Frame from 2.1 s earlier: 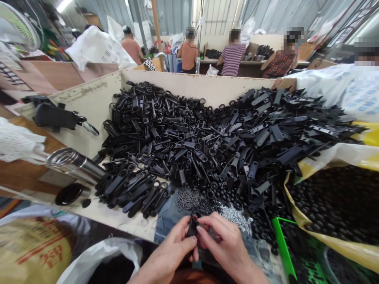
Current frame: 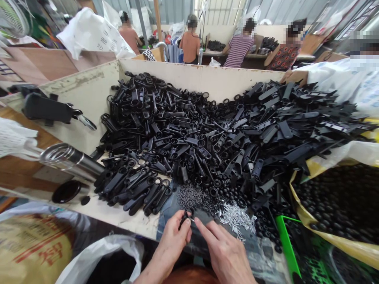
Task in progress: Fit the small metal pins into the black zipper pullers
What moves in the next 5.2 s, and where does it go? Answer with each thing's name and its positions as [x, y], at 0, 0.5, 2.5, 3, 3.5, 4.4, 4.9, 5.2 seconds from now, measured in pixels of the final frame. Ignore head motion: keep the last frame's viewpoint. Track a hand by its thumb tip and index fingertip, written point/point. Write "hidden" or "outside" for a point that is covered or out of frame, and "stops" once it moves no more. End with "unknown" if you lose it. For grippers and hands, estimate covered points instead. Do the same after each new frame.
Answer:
black zipper puller with ring end: [186, 218] [186, 217] [184, 216] hidden hidden [192, 208] [189, 209] [192, 207]
thin metal pick tool: [193, 221] hidden [190, 218] [190, 217] [191, 218] [238, 182] [230, 171] hidden
right hand: [214, 236]/[196, 219] [211, 242]/[194, 219] [208, 231]/[194, 218] [205, 229]/[193, 219] [206, 231]/[195, 217] [250, 190]/[240, 188] [232, 171]/[224, 171] [199, 216]/[197, 218]

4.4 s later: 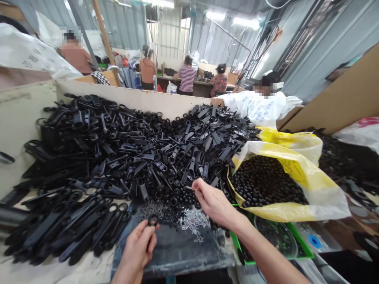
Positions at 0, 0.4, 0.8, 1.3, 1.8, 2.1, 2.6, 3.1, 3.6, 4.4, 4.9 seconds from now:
black zipper puller with ring end: [151, 226] [146, 228] [149, 225] [152, 225] [154, 222] [157, 223] [155, 233] [149, 240] [150, 233] [131, 236] hidden
flat black plastic cover piece: hidden hidden [154, 231] [155, 228] [156, 228] hidden hidden hidden hidden [130, 241] hidden
thin metal pick tool: [189, 188] [183, 180] hidden hidden hidden hidden hidden hidden [170, 223] [152, 204] [145, 197]
left hand: [157, 222]/[156, 226] [148, 223]/[154, 213] [146, 221]/[153, 212] [153, 222]/[158, 213] [156, 224]/[159, 216] [158, 224]/[163, 218] [153, 239]/[140, 213] [144, 245]/[133, 216] [148, 247]/[154, 242] [124, 245]/[132, 248] [86, 229]/[91, 224]
right hand: [198, 192]/[192, 193] [184, 179]/[178, 181] [156, 232]/[157, 236] [159, 225]/[159, 228] [156, 227]/[158, 236] [155, 229]/[164, 237] [151, 232]/[156, 239] [139, 247]/[148, 245] [142, 236]/[148, 242] [149, 229]/[147, 219] [144, 199]/[146, 201]

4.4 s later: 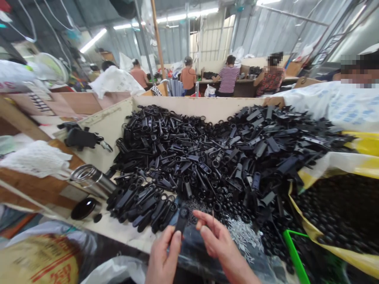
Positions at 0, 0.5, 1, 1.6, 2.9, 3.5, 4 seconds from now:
black zipper puller with ring end: hidden hidden [186, 188] [189, 195] [202, 228] [200, 240] [202, 240]
thin metal pick tool: [197, 200] [189, 192] [195, 196] [223, 162] [219, 251] [222, 279] hidden
left hand: [176, 228]/[180, 234] [149, 206]/[151, 203] [189, 188]/[184, 181] [195, 185]/[193, 182] [203, 231]/[207, 237] [209, 241]/[215, 246] [207, 244]/[210, 244]
right hand: [198, 222]/[193, 213] [189, 193]/[190, 196] [192, 199]/[195, 201] [223, 169]/[222, 170] [210, 228]/[203, 219] [213, 242]/[202, 240] [210, 237]/[208, 234]

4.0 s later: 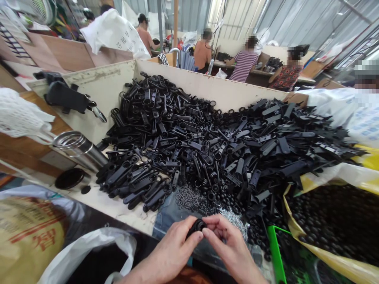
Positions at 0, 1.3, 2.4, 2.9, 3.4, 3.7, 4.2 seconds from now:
black zipper puller with ring end: [196, 228] [193, 228] [189, 232] [185, 242] [182, 251] [181, 240] [172, 208]
thin metal pick tool: hidden hidden [210, 217] [205, 225] hidden hidden hidden
left hand: [200, 233]/[203, 232] [196, 230]/[199, 217] [198, 235]/[189, 220] [197, 245]/[195, 233] [193, 247]/[190, 246] [190, 239]/[189, 238] [175, 207]/[176, 209]
right hand: [205, 227]/[202, 223] [201, 223]/[198, 217] [197, 218]/[188, 212] [197, 229]/[186, 219] [196, 242]/[184, 226] [201, 233]/[192, 217] [196, 209]/[194, 214]

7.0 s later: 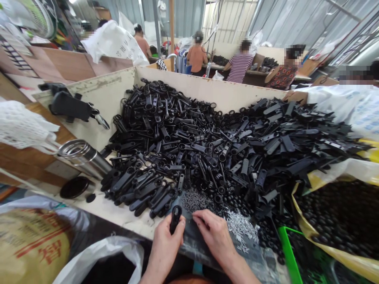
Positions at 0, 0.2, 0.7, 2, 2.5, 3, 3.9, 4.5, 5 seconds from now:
black zipper puller with ring end: [178, 217] [176, 214] [173, 221] [185, 225] [200, 226] [203, 230] [205, 229] [206, 226] [201, 223]
thin metal pick tool: [206, 256] [206, 253] [205, 246] [226, 232] hidden hidden hidden hidden hidden
small metal pin: hidden hidden hidden [201, 229] [214, 231] [215, 227] hidden hidden hidden
right hand: [197, 215]/[192, 219] [199, 210]/[195, 212] [204, 226]/[196, 229] [204, 230]/[202, 231] [218, 231]/[212, 230] [219, 233]/[213, 231] [217, 229]/[212, 229] [217, 233]/[208, 224] [218, 233]/[206, 221]

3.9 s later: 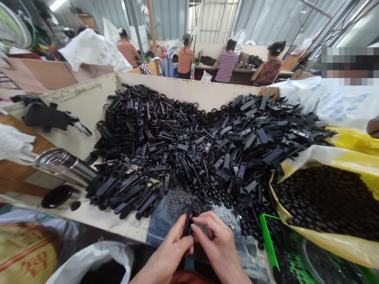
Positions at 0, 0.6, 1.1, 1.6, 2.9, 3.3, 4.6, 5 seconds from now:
black zipper puller with ring end: [188, 225] [187, 221] [185, 219] [182, 221] [183, 231] [192, 225] [181, 201] [182, 202]
left hand: [192, 238]/[188, 214] [193, 227]/[193, 212] [190, 220]/[189, 214] [186, 220]/[188, 222] [192, 233]/[189, 229] [190, 228]/[189, 215] [183, 207]/[185, 192] [186, 206]/[187, 195]
right hand: [196, 224]/[192, 224] [195, 227]/[187, 220] [198, 227]/[186, 217] [203, 237]/[187, 222] [195, 243]/[196, 245] [202, 247]/[206, 252] [197, 212]/[193, 216] [195, 214]/[192, 217]

